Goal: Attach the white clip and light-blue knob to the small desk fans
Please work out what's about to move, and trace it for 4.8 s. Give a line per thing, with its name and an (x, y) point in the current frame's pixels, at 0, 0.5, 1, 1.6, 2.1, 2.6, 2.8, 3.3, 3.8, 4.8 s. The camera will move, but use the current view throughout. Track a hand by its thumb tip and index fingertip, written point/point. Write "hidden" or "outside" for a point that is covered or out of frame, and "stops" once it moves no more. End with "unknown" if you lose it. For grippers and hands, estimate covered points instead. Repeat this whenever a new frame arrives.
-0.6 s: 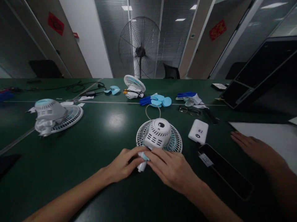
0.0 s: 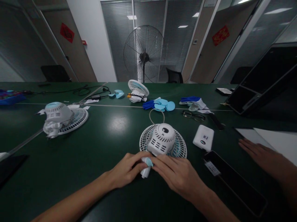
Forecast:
white desk fan with uncapped motor housing: (163, 141) (163, 141) (163, 141) (162, 140) (163, 141) (162, 141) (162, 140) (162, 140) (159, 141) (114, 105)
small light-blue knob: (149, 162) (150, 162) (149, 163) (149, 163) (149, 163) (150, 163) (149, 160) (149, 161) (138, 150) (109, 110)
left hand: (147, 166)/(153, 160) (148, 166)/(153, 159) (148, 165)/(153, 158) (148, 165)/(154, 159) (147, 165)/(154, 159) (148, 166)/(153, 158) (148, 165)/(153, 157) (148, 165)/(153, 157) (144, 152)/(143, 148) (66, 128)/(55, 117)
right hand: (156, 168)/(151, 162) (151, 163)/(156, 168) (152, 166)/(152, 162) (158, 165)/(152, 162) (156, 167)/(150, 162) (156, 167)/(151, 161) (152, 163)/(155, 165) (156, 165)/(152, 162) (162, 161)/(163, 167) (158, 159)/(160, 167)

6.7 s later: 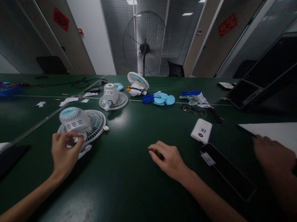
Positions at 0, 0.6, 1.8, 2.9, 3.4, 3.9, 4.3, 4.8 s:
white desk fan with light-blue cap: (81, 125) (156, 128) (160, 127) (162, 124) (162, 124) (160, 123) stops
small white bolt: hidden hidden (166, 143) (153, 145) (158, 142) (158, 140) (158, 142) (155, 143)
left hand: (82, 137)/(77, 136) (150, 143)/(150, 144) (141, 157)/(142, 146) (150, 152)/(145, 139) (149, 148)/(151, 140) (152, 151)/(152, 140) (153, 148)/(159, 137) (150, 147)/(156, 141)
right hand: (151, 153)/(149, 151) (145, 170)/(146, 162) (167, 146)/(165, 144) (155, 148)/(154, 142) (160, 146)/(156, 139) (160, 142)/(158, 139) (161, 146)/(159, 142) (160, 146)/(154, 143)

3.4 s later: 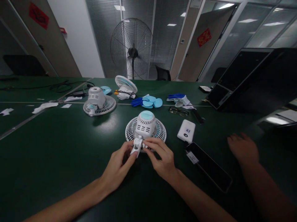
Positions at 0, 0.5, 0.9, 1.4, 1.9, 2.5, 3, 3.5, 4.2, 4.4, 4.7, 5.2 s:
left hand: (136, 153)/(138, 145) (139, 156)/(139, 144) (141, 152)/(146, 141) (138, 152)/(144, 144) stops
right hand: (147, 149)/(143, 144) (147, 146)/(145, 143) (149, 149)/(146, 146) (147, 150)/(141, 148) (144, 148)/(145, 152) (145, 150)/(143, 147) (147, 152)/(144, 147) (146, 154)/(143, 146) (144, 152)/(144, 149) (143, 148)/(145, 153) (145, 153)/(143, 147) (145, 151)/(144, 149)

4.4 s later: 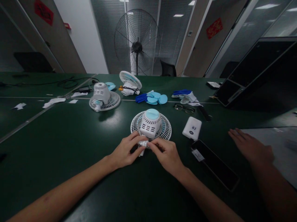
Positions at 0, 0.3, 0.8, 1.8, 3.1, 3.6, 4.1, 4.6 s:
right hand: (148, 144)/(150, 149) (151, 149)/(149, 143) (150, 147)/(149, 145) (151, 149)/(148, 144) (151, 148)/(148, 142) (150, 145)/(149, 145) (149, 143)/(150, 150) (148, 141)/(151, 152)

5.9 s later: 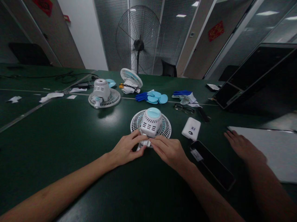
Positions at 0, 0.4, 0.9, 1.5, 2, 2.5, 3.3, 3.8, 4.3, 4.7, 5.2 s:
right hand: (154, 145)/(150, 142) (149, 143)/(150, 151) (149, 145)/(150, 146) (154, 146)/(149, 142) (151, 148)/(148, 142) (150, 143)/(151, 143) (151, 148)/(149, 143) (151, 147)/(149, 144) (151, 149)/(148, 144) (149, 142)/(149, 147) (149, 140)/(149, 151)

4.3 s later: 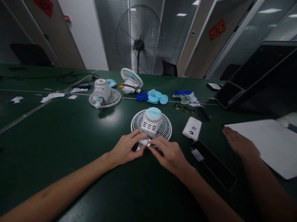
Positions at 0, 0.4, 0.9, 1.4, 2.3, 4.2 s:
right hand: (151, 149)/(149, 144) (150, 141)/(150, 147) (150, 140)/(149, 150) (150, 139)/(152, 150) (150, 149)/(149, 144) (153, 138)/(152, 147)

